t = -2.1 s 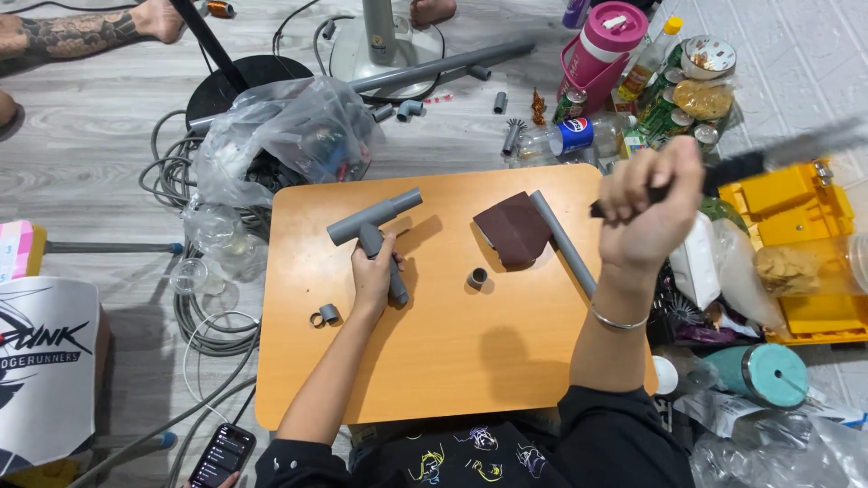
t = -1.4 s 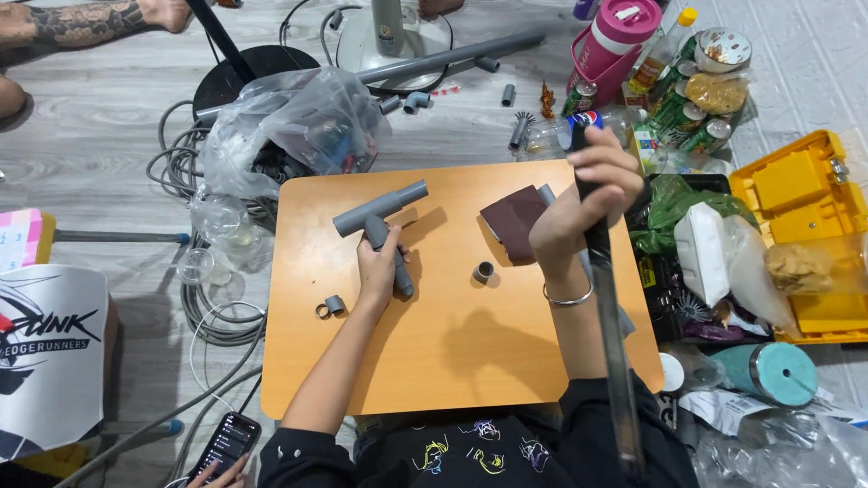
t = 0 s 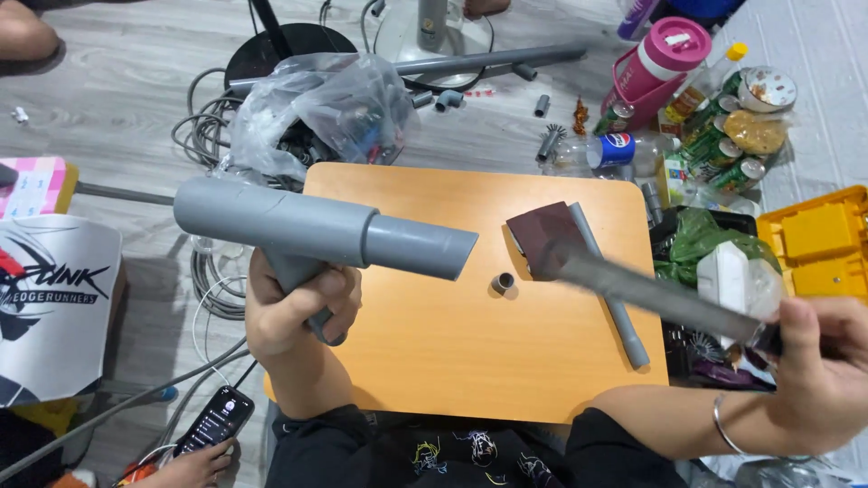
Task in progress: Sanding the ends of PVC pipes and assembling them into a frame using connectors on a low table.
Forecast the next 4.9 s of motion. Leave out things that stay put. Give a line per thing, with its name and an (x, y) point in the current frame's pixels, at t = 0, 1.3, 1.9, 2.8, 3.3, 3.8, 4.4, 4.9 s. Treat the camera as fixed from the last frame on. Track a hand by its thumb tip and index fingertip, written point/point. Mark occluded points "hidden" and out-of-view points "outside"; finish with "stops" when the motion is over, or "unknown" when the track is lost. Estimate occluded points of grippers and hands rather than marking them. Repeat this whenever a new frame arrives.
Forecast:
gray PVC T-shaped pipe assembly: (309, 247) (495, 292) (512, 319) (440, 224) (207, 246) (391, 245) (389, 235) (375, 217)
saw blade with black taped handle: (692, 309) (501, 291) (525, 317) (548, 240) (594, 283) (626, 232) (598, 230) (618, 223)
maroon sandpaper sheet: (544, 236) (544, 236) (544, 236) (544, 236) (544, 236) (544, 236) (544, 236) (561, 240)
left hand: (331, 287)/(339, 264) (493, 327)/(535, 287) (483, 339)/(498, 301) (430, 252)/(462, 253) (215, 300)/(239, 242) (412, 263)/(404, 246) (403, 269)/(368, 205) (560, 289)/(557, 206)
right hand: (792, 296)/(794, 317) (642, 341)/(639, 287) (626, 303)/(620, 288) (626, 269)/(641, 257) (698, 318)/(728, 298) (675, 276)/(694, 266) (634, 267)/(648, 259) (663, 279)/(682, 261)

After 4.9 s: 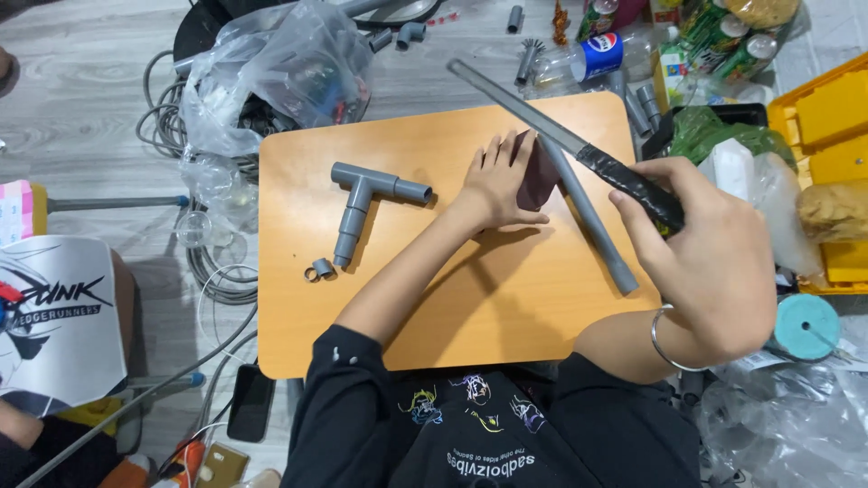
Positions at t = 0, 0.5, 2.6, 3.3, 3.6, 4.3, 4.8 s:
saw blade with black taped handle: (570, 144) (684, 106) hidden hidden hidden (238, 141) (467, 228)
maroon sandpaper sheet: (533, 169) (513, 136) hidden hidden (444, 181) (89, 284) (142, 189)
left hand: (543, 221)/(526, 131) (510, 171)/(478, 69) (279, 357)/(250, 347) (347, 357)/(346, 346) (341, 365)/(323, 346) (170, 271)/(96, 182) (70, 180)/(161, 117)
right hand: (625, 200)/(645, 175) (696, 177)/(732, 146) unknown

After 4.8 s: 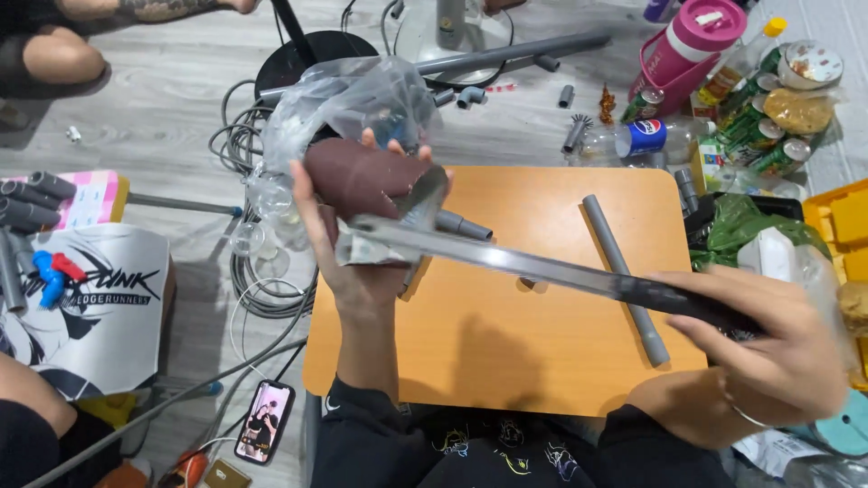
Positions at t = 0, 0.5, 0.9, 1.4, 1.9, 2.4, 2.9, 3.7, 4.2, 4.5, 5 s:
saw blade with black taped handle: (563, 271) (559, 253) (531, 224) (584, 227) (580, 257) (563, 260) (543, 214) (437, 172) (418, 173) (449, 184) (453, 214)
maroon sandpaper sheet: (376, 190) (401, 211) (444, 223) (517, 214) (504, 252) (487, 253) (473, 206) (396, 190) (400, 199) (417, 200) (312, 176)
left hand: (293, 173)/(365, 139) (323, 189)/(405, 145) (412, 218)/(448, 153) (471, 251)/(463, 231) (464, 278)/(448, 278) (443, 288)/(431, 269) (427, 236)/(393, 219) (355, 220)/(346, 196) (358, 230)/(358, 203) (377, 225)/(374, 204) (281, 219)/(263, 195)
right hand: (675, 330)/(666, 284) (662, 318)/(655, 275) (615, 284)/(616, 240) (672, 295)/(692, 253) (678, 325)/(694, 276) (681, 330)/(713, 305) (659, 303)/(703, 279) (558, 273)/(551, 300) (560, 263)/(547, 294) (568, 280)/(556, 312) (584, 278)/(570, 310)

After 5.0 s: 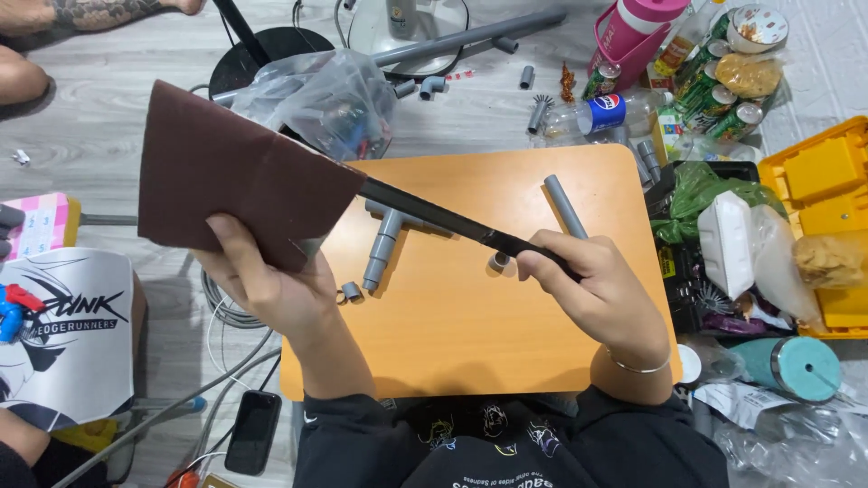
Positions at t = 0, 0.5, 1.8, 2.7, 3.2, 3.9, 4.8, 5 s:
saw blade with black taped handle: (396, 199) (365, 172) (390, 229) (402, 212) (398, 227) (464, 258) (456, 284) (445, 291)
maroon sandpaper sheet: (244, 176) (382, 215) (185, 206) (116, 194) (408, 252) (437, 257) (458, 297) (472, 311)
left hand: (215, 224)/(194, 201) (346, 244)/(341, 219) (165, 264)/(133, 241) (140, 251)/(114, 216) (364, 288)/(355, 250) (400, 324)/(405, 186) (431, 306)/(422, 284) (438, 317)/(465, 279)
right hand: (531, 247)/(522, 281) (524, 259)/(510, 295) (551, 277)/(533, 282) (579, 269)/(565, 271) (571, 268)/(543, 281) (556, 280)/(568, 276) (566, 307)/(587, 299) (567, 314)/(592, 302)

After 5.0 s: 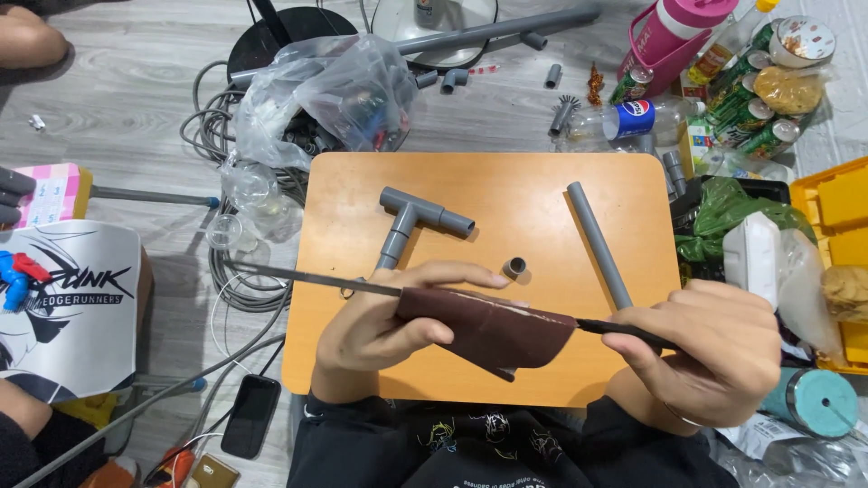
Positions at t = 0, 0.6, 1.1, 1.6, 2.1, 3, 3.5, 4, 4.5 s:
saw blade with black taped handle: (461, 302) (490, 362) (497, 368) (485, 331) (491, 334) (469, 335) (462, 321) (484, 306) (520, 265)
maroon sandpaper sheet: (491, 329) (532, 344) (535, 341) (528, 335) (523, 317) (520, 333) (516, 316) (498, 305) (390, 235)
left hand: (455, 334)/(484, 293) (452, 376)/(509, 373) (423, 411)/(528, 392) (492, 357)/(509, 331) (489, 343)/(507, 327) (474, 343)/(497, 342) (479, 329)/(499, 315) (471, 313)/(480, 295) (337, 233)/(308, 205)
right hand: (591, 336)/(620, 326) (633, 363)/(645, 331) (628, 356)/(602, 321) (630, 329)/(631, 305) (630, 345)/(636, 318) (612, 333)/(621, 310) (604, 311)/(615, 300) (587, 299)/(605, 295) (644, 307)/(660, 285)

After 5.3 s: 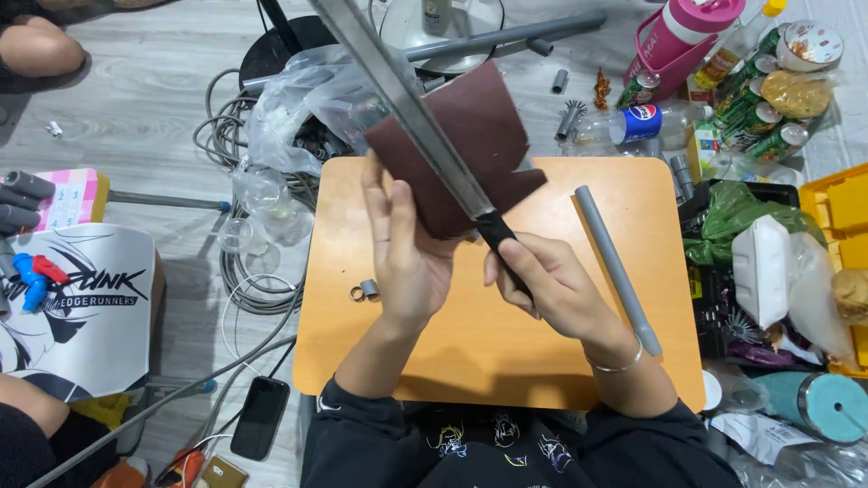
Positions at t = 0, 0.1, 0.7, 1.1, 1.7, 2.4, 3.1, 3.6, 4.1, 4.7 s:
saw blade with black taped handle: (423, 125) (427, 121) (473, 137) (388, 142) (420, 160) (473, 186) (508, 245) (435, 126) (436, 175) (442, 190)
maroon sandpaper sheet: (458, 146) (464, 147) (283, 131) (440, 150) (428, 150) (444, 145) (400, 148) (477, 181) (412, 163) (446, 186)
left hand: (390, 195)/(381, 147) (404, 191)/(392, 147) (256, 198)/(238, 158) (410, 206)/(401, 154) (398, 213)/(396, 157) (411, 204)/(416, 158) (376, 214)/(352, 157) (453, 241)/(434, 175) (384, 216)/(355, 150) (413, 234)/(392, 165)
right hand: (513, 238)/(491, 281) (507, 225)/(483, 265) (557, 237)/(540, 269) (489, 249)/(496, 222) (512, 256)/(514, 234) (563, 277)/(566, 246) (608, 313)/(613, 291) (554, 229)/(533, 272) (559, 246)/(562, 287) (570, 265)/(573, 308)

